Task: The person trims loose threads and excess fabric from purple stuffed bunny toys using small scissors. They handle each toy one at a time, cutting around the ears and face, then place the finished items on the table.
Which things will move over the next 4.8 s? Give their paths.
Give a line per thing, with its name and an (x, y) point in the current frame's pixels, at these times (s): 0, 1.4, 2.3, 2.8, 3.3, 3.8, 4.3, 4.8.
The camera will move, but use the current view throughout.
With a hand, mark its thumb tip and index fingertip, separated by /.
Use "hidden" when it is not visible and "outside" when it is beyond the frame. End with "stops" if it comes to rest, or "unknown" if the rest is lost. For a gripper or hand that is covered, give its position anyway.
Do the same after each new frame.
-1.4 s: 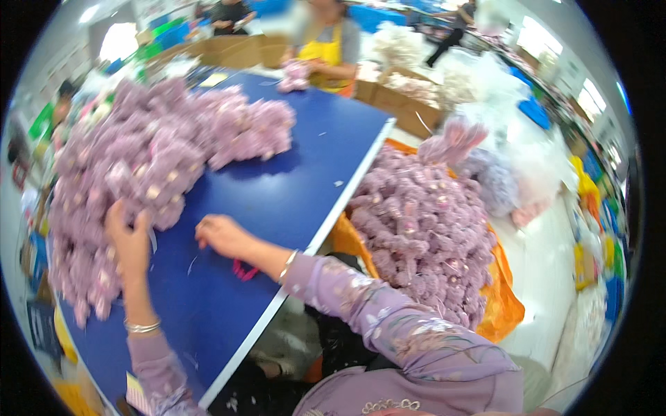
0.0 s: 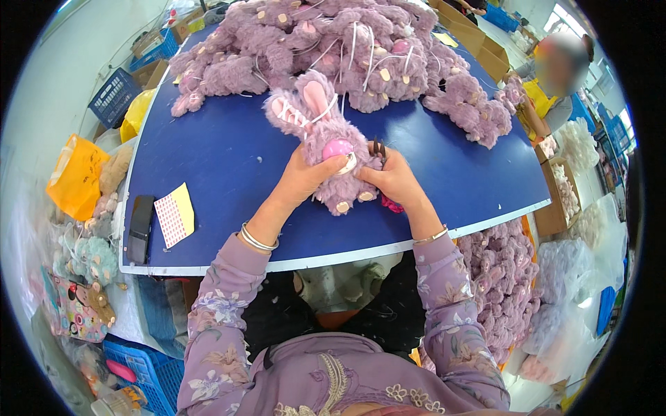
purple plush bunny doll: (331, 151) (329, 173) (335, 174) (321, 157) (318, 153) (313, 153) stops
small black thread snips: (377, 150) (369, 158) (361, 136) (359, 141) (363, 146) (360, 142) (357, 145) (353, 148)
left hand: (343, 159)/(340, 136) (321, 136)/(323, 129) (338, 151)/(340, 140) (325, 138)/(330, 131) (344, 158)/(350, 149) (314, 128)/(332, 131) stops
right hand: (355, 173)/(352, 152) (354, 160)/(358, 150) (352, 143)/(357, 148) (343, 146)/(357, 153) (346, 146)/(357, 151) (355, 140)/(354, 145) (342, 147)/(355, 145) (341, 152)/(354, 148)

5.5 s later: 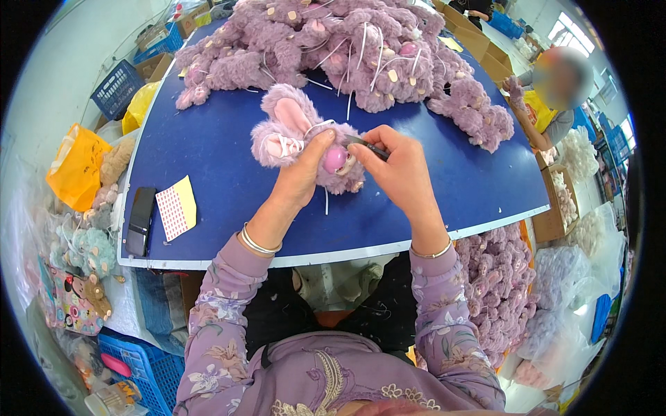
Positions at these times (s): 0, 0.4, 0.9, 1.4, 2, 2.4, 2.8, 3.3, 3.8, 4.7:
right hand: (354, 148)/(367, 147) (352, 153)/(365, 152) (354, 155)/(366, 154) (355, 154)/(368, 153) (349, 152)/(356, 153) (346, 152)/(353, 153) (346, 154)/(355, 153) (350, 153)/(352, 149) (355, 158)/(356, 153) (353, 153)/(355, 153)

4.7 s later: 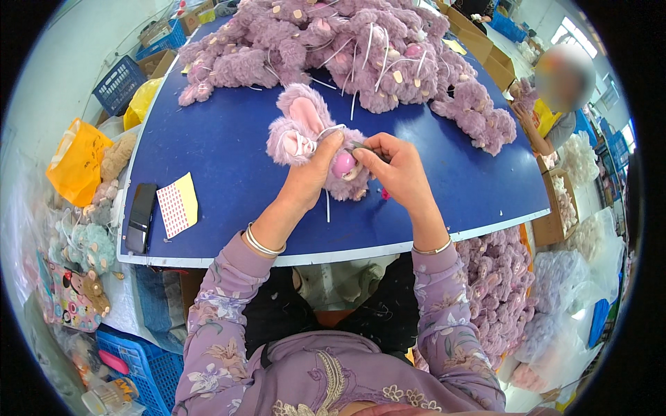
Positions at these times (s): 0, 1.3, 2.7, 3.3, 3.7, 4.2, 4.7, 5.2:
right hand: (358, 153)/(360, 153) (354, 153)/(359, 159) (364, 159)/(370, 160) (364, 161)/(371, 160) (361, 156)/(363, 159) (362, 163)/(370, 162) (363, 163)/(372, 161) (358, 161)/(365, 162)

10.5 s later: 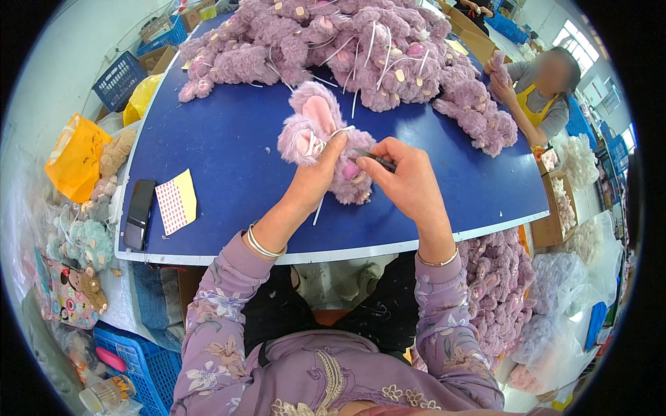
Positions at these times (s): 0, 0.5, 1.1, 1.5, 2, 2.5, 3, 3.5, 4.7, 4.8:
small black thread snips: (377, 159) (371, 157) (371, 155) (370, 146) (375, 146) (382, 153) stops
right hand: (363, 162)/(375, 161) (357, 159)/(369, 162) (355, 155)/(368, 155) (360, 150)/(367, 156) (368, 144)/(373, 149) (368, 152)/(378, 155) stops

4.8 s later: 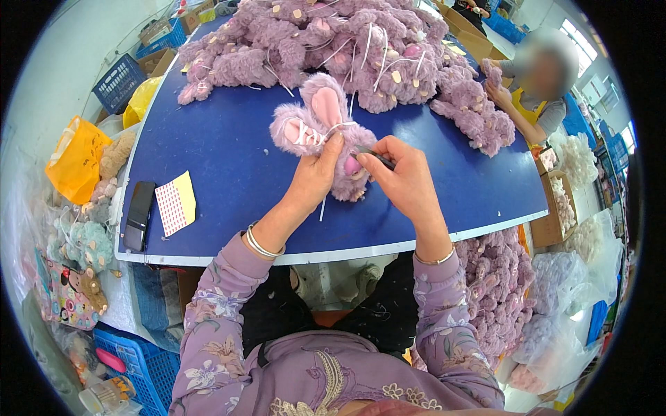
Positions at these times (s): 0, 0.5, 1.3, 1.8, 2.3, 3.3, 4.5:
purple plush bunny doll: (336, 147) (338, 150) (338, 149) (336, 149) (338, 154) (337, 153) (370, 304)
small black thread snips: (377, 157) (375, 148) (378, 160) (370, 155) (379, 148) (372, 160) (404, 272)
left hand: (336, 135)/(348, 134) (335, 135)/(349, 131) (339, 136)/(348, 132) (334, 134)/(347, 129) (337, 134)/(353, 133) (337, 136)/(348, 131) (371, 324)/(366, 281)
right hand: (363, 158)/(374, 161) (365, 149)/(367, 154) (362, 160)/(376, 162) (358, 159)/(367, 163) (367, 150)/(370, 156) (358, 163)/(371, 164) (387, 274)/(385, 266)

